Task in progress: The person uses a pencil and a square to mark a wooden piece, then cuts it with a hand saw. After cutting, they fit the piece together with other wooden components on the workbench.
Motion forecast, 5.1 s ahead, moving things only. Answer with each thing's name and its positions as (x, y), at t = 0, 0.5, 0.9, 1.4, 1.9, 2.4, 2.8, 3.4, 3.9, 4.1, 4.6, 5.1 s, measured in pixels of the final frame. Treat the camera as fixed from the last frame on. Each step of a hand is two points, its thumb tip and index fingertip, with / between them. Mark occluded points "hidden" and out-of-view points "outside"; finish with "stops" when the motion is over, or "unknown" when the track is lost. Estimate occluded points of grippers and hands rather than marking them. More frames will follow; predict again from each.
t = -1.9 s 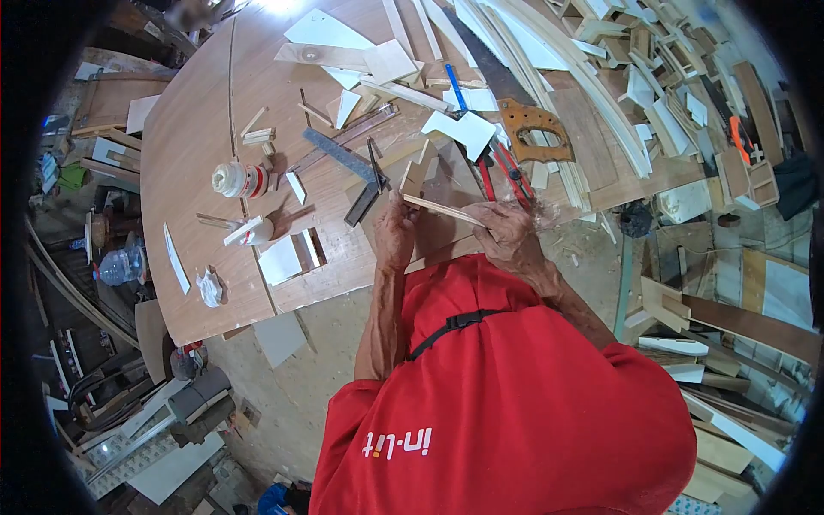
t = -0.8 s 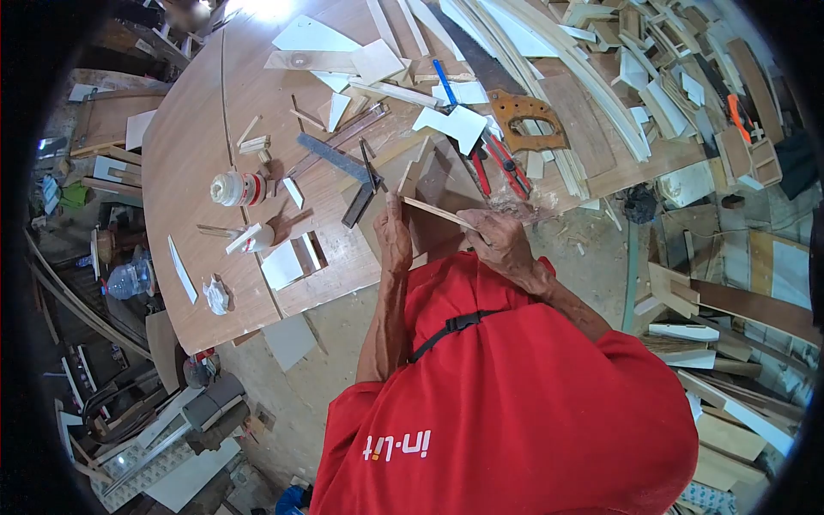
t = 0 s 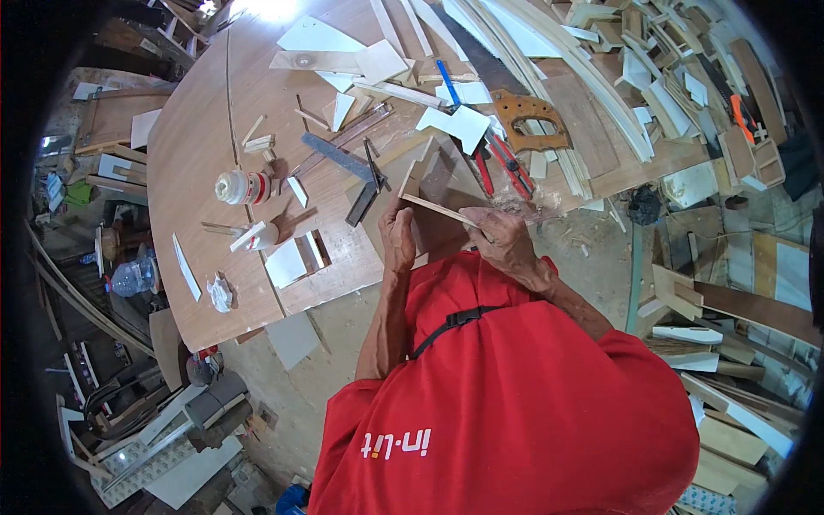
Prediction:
rectangular light wooden board: (440, 210) (458, 200) (444, 192) (441, 197) (442, 195) (442, 195) (443, 194) (442, 195) (453, 178) (455, 184) (448, 140) (416, 124)
notched plywood piece with one white face: (416, 171) (416, 171) (424, 151) (427, 152) (428, 151) (428, 151) (429, 150) (428, 152) (403, 177) (405, 176) (402, 187) (400, 220)
left hand: (405, 208)/(409, 185) (388, 192)/(412, 205) (395, 196)/(409, 187) (409, 200)/(410, 186) (409, 201)/(408, 187) (411, 200)/(410, 186) (409, 200)/(410, 187) (412, 198)/(410, 185) (408, 197)/(406, 184) (408, 196)/(404, 182) (388, 207)/(385, 202) (380, 234)/(382, 228)
right hand: (473, 227)/(466, 211) (482, 217)/(481, 205) (470, 200)/(467, 191) (468, 208)/(461, 182) (469, 205)/(461, 182) (469, 207)/(461, 183) (471, 206)/(462, 183) (472, 206)/(464, 184) (483, 191)/(480, 168) (485, 193)/(480, 172) (472, 151)/(475, 136) (433, 120)/(436, 101)

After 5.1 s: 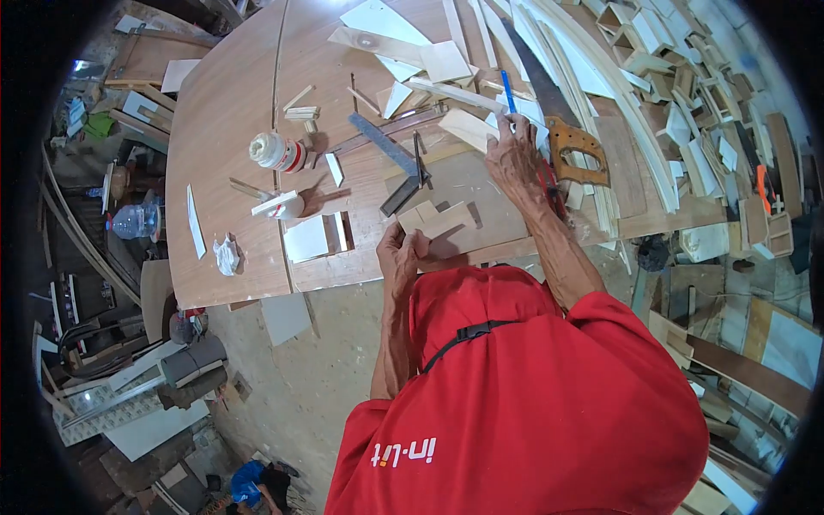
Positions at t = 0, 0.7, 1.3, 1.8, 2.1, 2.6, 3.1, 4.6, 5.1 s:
notched plywood piece with one white face: (435, 220) (421, 234) (444, 230) (490, 209) (490, 209) (492, 209) (500, 210) (466, 223) (504, 212)
hand saw with wooden handle: (561, 121) (561, 121) (561, 121) (561, 123) (561, 122) (599, 168) (629, 277) (532, 346) (518, 354)
dark pencil: (418, 158) (392, 147) stops
metal try square with dark handle: (399, 156) (379, 151) (380, 170) stops
left hand: (415, 229)/(418, 224) (394, 242)/(394, 246) (414, 234)/(415, 236) (465, 217)/(451, 195) (466, 221)/(448, 186) (479, 186)/(462, 157) (512, 174)/(487, 136) (436, 243)/(440, 212) (479, 238)/(482, 203)
right hand: (491, 131)/(498, 114) (397, 166)/(406, 160) (469, 168)/(482, 152) (581, 192)/(578, 167) (580, 178)/(577, 163) (604, 237)/(608, 233) (618, 332)/(620, 334) (540, 394)/(541, 396) (518, 399)/(521, 400)

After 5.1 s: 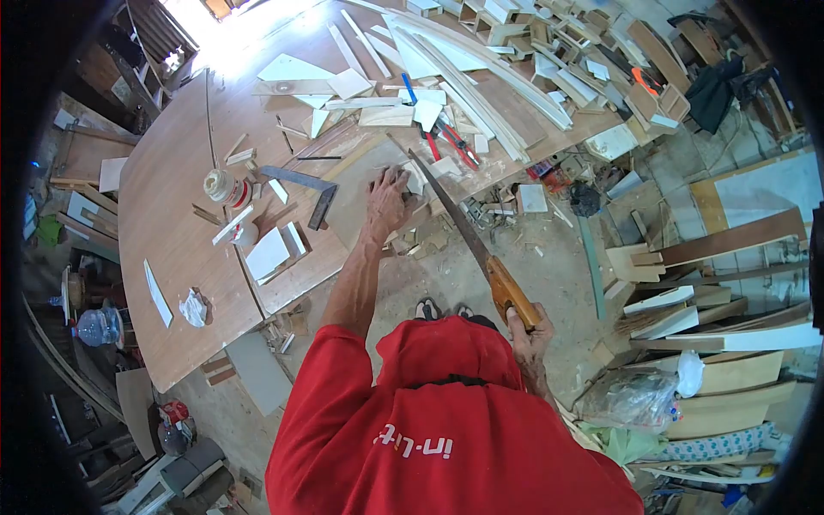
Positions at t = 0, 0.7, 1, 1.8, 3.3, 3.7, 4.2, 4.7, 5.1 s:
hand saw with wooden handle: (487, 261) (511, 258) (512, 261) (510, 259) (500, 249) (505, 245) stops
right hand: (511, 312)/(515, 314) (523, 302)/(528, 277) (523, 305)/(529, 281) (521, 304)/(526, 279) (518, 294)/(517, 266) (520, 294)/(521, 266) (526, 296)/(527, 268) stops

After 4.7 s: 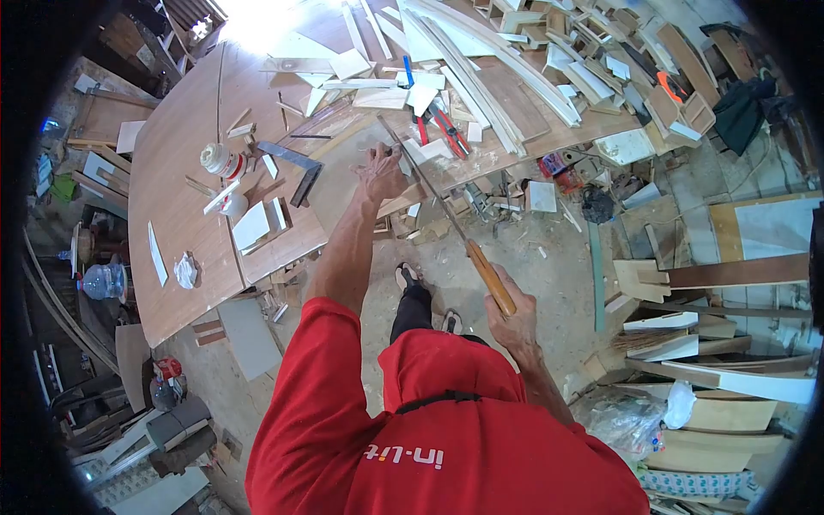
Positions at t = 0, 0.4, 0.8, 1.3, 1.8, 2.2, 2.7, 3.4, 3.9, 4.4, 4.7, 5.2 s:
left hand: (403, 180)/(397, 146) (403, 180)/(396, 146) (402, 180)/(396, 147) (401, 178)/(394, 155) (401, 180)/(395, 171) (402, 181)/(397, 173) (404, 181)/(398, 172) (400, 178)/(397, 172) stops

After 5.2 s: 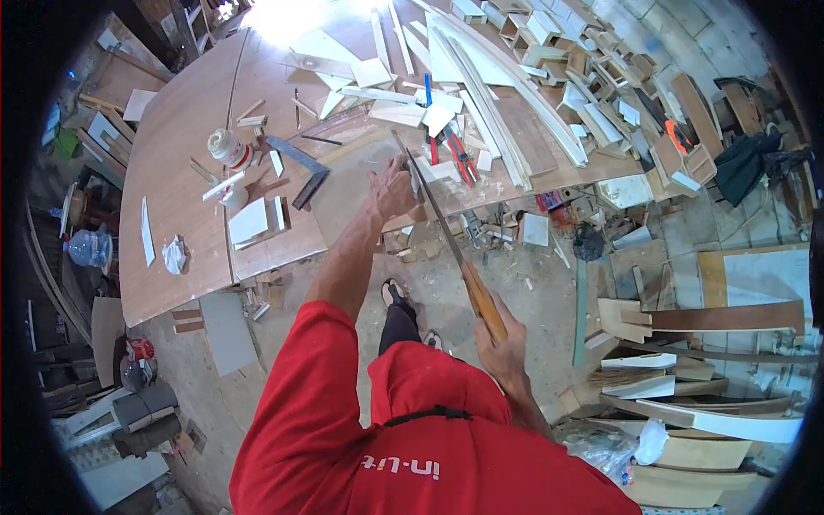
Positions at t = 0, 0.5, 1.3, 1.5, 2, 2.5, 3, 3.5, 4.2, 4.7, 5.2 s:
notched plywood piece with one white face: (433, 171) (433, 171) (433, 170) (433, 170) (433, 170) (433, 170) (432, 171) (434, 175) (413, 175) (390, 152) (400, 140)
hand saw with wooden handle: (463, 267) (466, 269) (473, 280) (470, 275) (470, 271) (473, 265) (477, 272) (488, 282) (488, 302) stops
left hand: (409, 194)/(403, 183) (411, 197)/(405, 181) (408, 195)/(404, 183) (414, 199)/(407, 183) (408, 198)/(404, 187) (414, 197)/(408, 177) (415, 197)/(405, 180) (408, 195)/(406, 180) (399, 178)/(387, 159) (373, 156)/(376, 146) (377, 147)/(377, 144)
right hand: (485, 325)/(486, 291) (488, 329)/(491, 294) (492, 331)/(495, 297) (489, 331)/(493, 301) (491, 330)/(495, 300) (499, 319)/(502, 283) (499, 327)/(505, 294) (512, 341)/(516, 303) (511, 357)/(514, 327) (512, 364)/(519, 337) (513, 367)/(521, 339)

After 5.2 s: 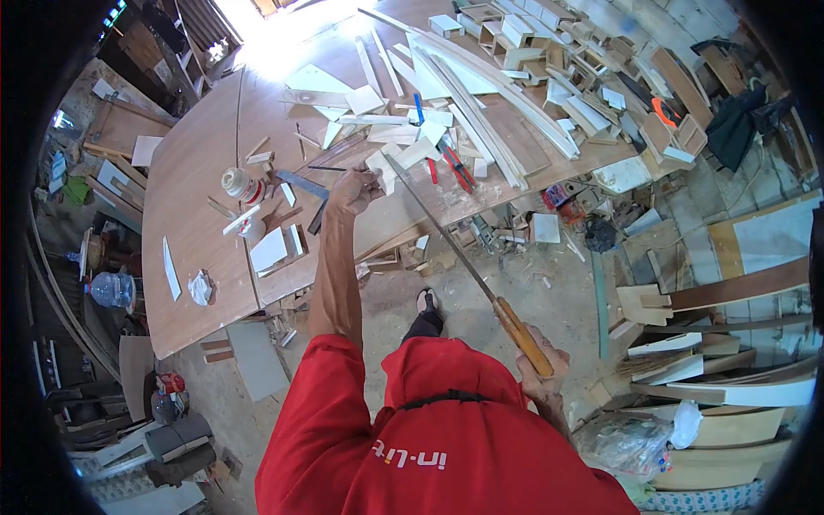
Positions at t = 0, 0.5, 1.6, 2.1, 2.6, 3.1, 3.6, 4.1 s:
notched plywood piece with one white face: (397, 160) (382, 161) (410, 189) (418, 184) stops
hand saw with wooden handle: (496, 301) (507, 299) (511, 283) (482, 273) (484, 277) (481, 277) (474, 272) (469, 274)
left hand: (377, 169)/(377, 167) (363, 162)/(363, 152) (391, 206)/(394, 189) (406, 206)/(407, 185) (405, 205)/(403, 187) (401, 206)/(408, 189) (406, 204)/(410, 187) (406, 202)/(409, 189)
right hand: (523, 356)/(528, 328) (541, 356)/(543, 328) (529, 336)/(536, 308) (504, 321)/(507, 293) (506, 325)/(508, 298) (502, 327)/(505, 299) (494, 324)/(498, 295) (489, 329)/(492, 296)

